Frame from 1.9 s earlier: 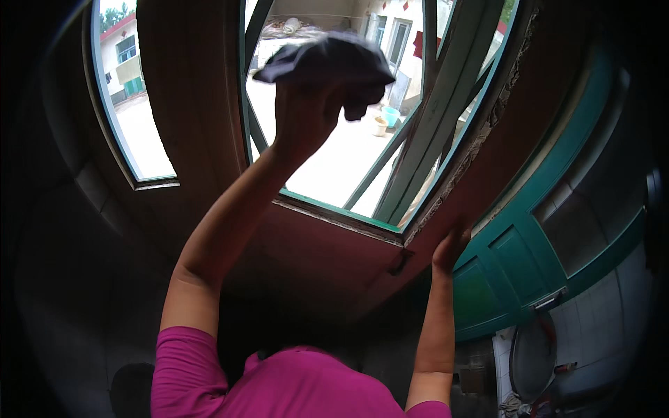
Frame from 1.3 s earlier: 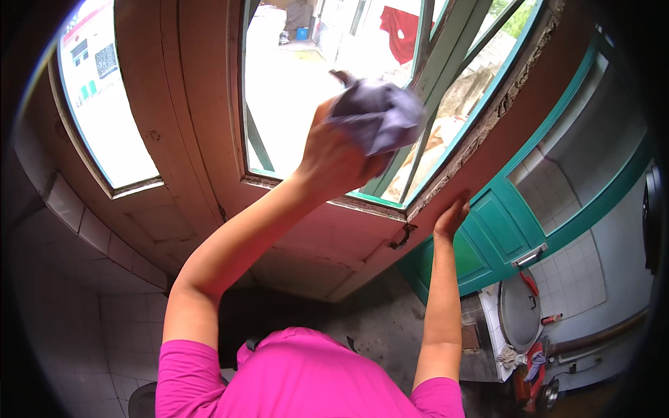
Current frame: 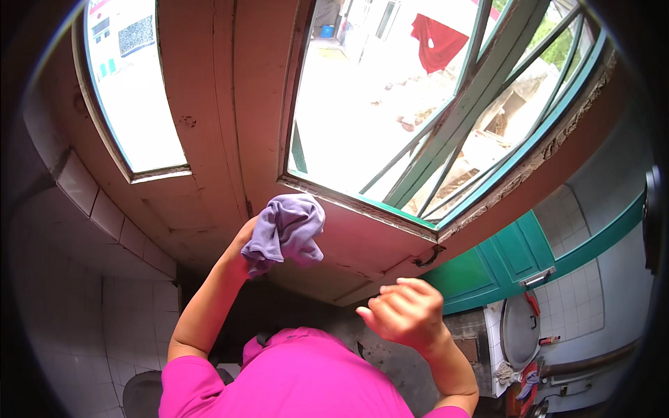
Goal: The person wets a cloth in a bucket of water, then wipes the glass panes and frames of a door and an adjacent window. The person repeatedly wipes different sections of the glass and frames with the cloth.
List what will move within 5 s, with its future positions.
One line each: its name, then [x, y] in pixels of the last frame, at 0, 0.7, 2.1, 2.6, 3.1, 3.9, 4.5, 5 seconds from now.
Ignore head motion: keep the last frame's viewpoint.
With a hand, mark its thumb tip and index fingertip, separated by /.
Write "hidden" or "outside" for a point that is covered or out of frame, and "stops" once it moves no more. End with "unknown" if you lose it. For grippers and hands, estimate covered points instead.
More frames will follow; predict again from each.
purple cloth: [285, 230] [324, 25] outside [314, 130] [323, 60] [337, 44] hidden hidden
wooden door with glass pane: [355, 209] [355, 209] [357, 213] [366, 214] [354, 209] [358, 210] [347, 222] [353, 214]
left hand: [282, 212]/[302, 213] [314, 26]/outside outside [321, 150]/[326, 119] [308, 85]/[313, 57] [355, 82]/[358, 42] unknown
right hand: [370, 303]/[377, 304] [549, 234]/[556, 224] [523, 220]/[515, 203] [526, 226]/[520, 209] [528, 221]/[519, 201] [496, 232]/[502, 211] [484, 245]/[475, 237] [496, 231]/[487, 217]

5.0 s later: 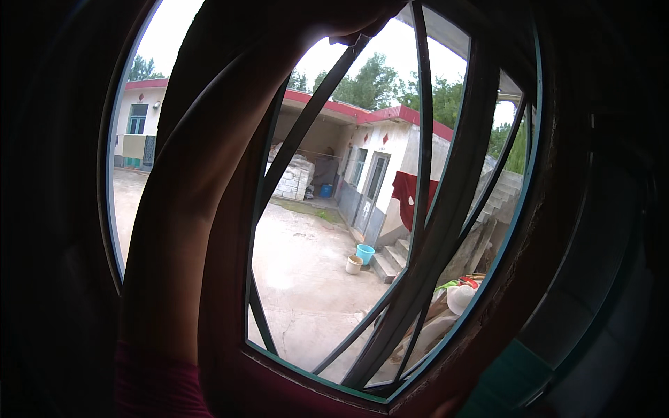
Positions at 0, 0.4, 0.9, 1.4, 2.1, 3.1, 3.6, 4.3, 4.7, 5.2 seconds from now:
purple cloth: [358, 31] [281, 298] [294, 279] outside [383, 85] [351, 103] [375, 123] [408, 154] [279, 358] [304, 78]
left hand: [398, 4]/outside [291, 319]/[297, 295] [306, 308]/[305, 268] outside [393, 133]/[401, 110] [361, 142]/[373, 119] outside [422, 206]/[432, 182] [289, 372]/[291, 367] [358, 19]/[356, 25]
right hand: [467, 385]/[461, 372] [469, 376]/[463, 362] [462, 380]/[464, 366] [447, 390]/[453, 383] [452, 382]/[460, 372] [455, 391]/[462, 371] [441, 396]/[452, 385] [461, 375]/[457, 363] [449, 370]/[455, 357] [466, 384]/[468, 366]

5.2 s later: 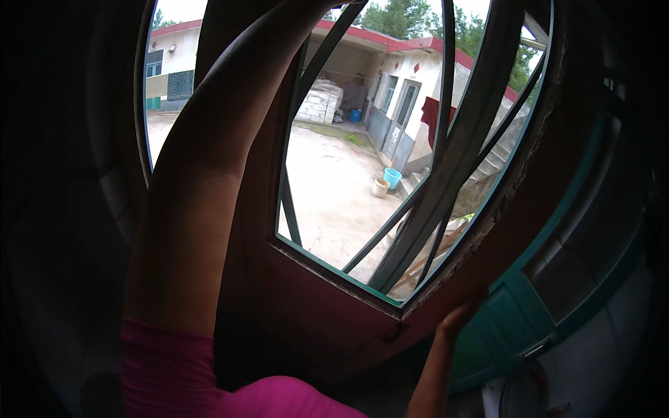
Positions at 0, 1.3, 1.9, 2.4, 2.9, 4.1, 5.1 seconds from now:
purple cloth: [345, 4] [362, 76] [382, 139] [442, 197] outside outside hidden
left hand: outside [378, 109]/[384, 78] [373, 159]/[391, 148] [433, 202]/[456, 184] [490, 8]/outside outside unknown
right hand: [478, 297]/[481, 284] [475, 302]/[482, 292] [476, 306]/[477, 292] [471, 302]/[474, 292] [460, 309]/[468, 296] [445, 312]/[456, 301] [459, 299]/[457, 284]

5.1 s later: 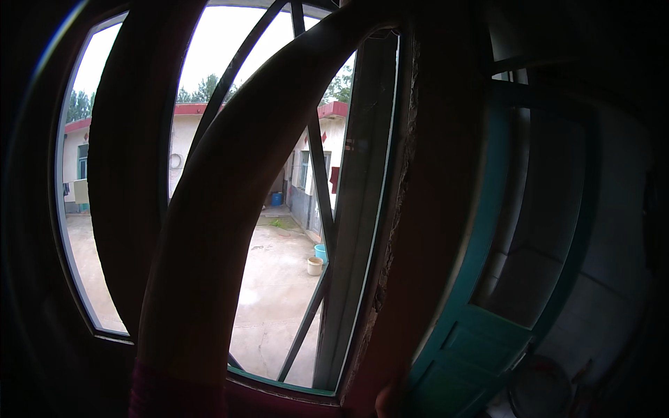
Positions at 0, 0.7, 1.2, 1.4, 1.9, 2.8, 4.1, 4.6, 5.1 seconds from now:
purple cloth: hidden [306, 338] [291, 17] [321, 37] [323, 338] hidden [212, 356] [195, 39] [178, 150]
wooden door with glass pane: [277, 392] [274, 377] [268, 384] [280, 386] [277, 386] [273, 381] [289, 383] [287, 383] [290, 393]
left hand: outside [304, 345]/[327, 316] outside [340, 4]/outside [328, 355]/[348, 351] outside [206, 367]/[212, 364] [197, 34]/[197, 28] outside
right hand: [398, 370]/[395, 352] [402, 344]/[390, 333] [402, 350]/[384, 345] [402, 366]/[404, 349] [409, 359]/[405, 344] [404, 364]/[409, 347] [433, 358]/[428, 338] [432, 368]/[433, 349] [423, 378]/[434, 366]

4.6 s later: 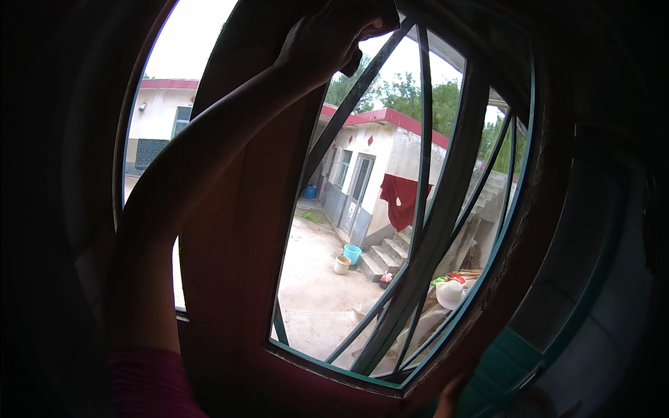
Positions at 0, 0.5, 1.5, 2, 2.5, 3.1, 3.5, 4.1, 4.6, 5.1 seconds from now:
purple cloth: [371, 26] [329, 131] [280, 289] [301, 238] [330, 153] [363, 65] [286, 289] outside outside outside
wooden door with glass pane: [332, 374] [328, 385] [327, 375] [328, 374] [321, 381] [325, 375] [327, 371] [334, 391] outside hidden
left hand: [375, 22]/[378, 16] outside [279, 297]/[270, 280] [281, 261]/[291, 233] outside [351, 80]/[381, 59] [278, 304]/[288, 297] outside outside unknown
right hand: [471, 367]/[469, 352] [456, 378]/[463, 369] [469, 363]/[469, 354] [457, 367]/[460, 351] [452, 372]/[456, 366] [460, 361]/[461, 354] [453, 357]/[454, 348] [473, 383]/[464, 368] outside outside

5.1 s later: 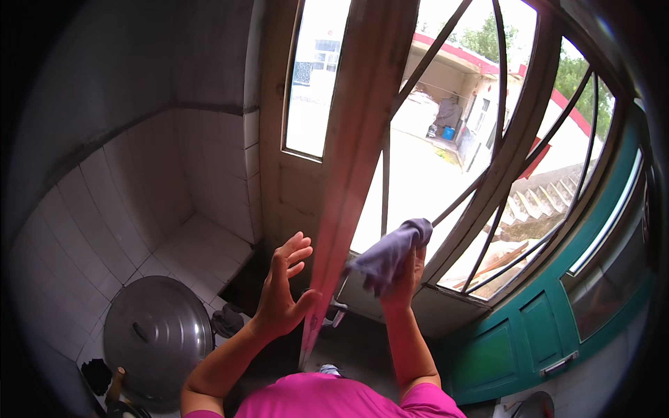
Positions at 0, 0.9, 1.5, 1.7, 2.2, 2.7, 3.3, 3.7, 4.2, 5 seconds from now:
purple cloth: [391, 254] [365, 33] [340, 116] [343, 132] outside outside outside [347, 113] [353, 110] outside
wooden door with glass pane: [326, 272] [297, 232] [297, 231] [296, 229] [304, 231] [298, 234] [296, 236] [288, 236] [290, 233] [295, 234]
left hand: [323, 296]/[297, 237] [202, 290]/[184, 287] [204, 276]/[185, 272] [203, 274]/[181, 271] [212, 272]/[189, 270] [204, 272]/[181, 272] [201, 280]/[179, 279] [191, 282]/[173, 280] [198, 281]/[179, 279] [207, 281]/[187, 279]
right hand: [411, 247]/[409, 231] [368, 47]/[369, 34] [339, 130]/[335, 125] [346, 137]/[343, 133] outside unknown

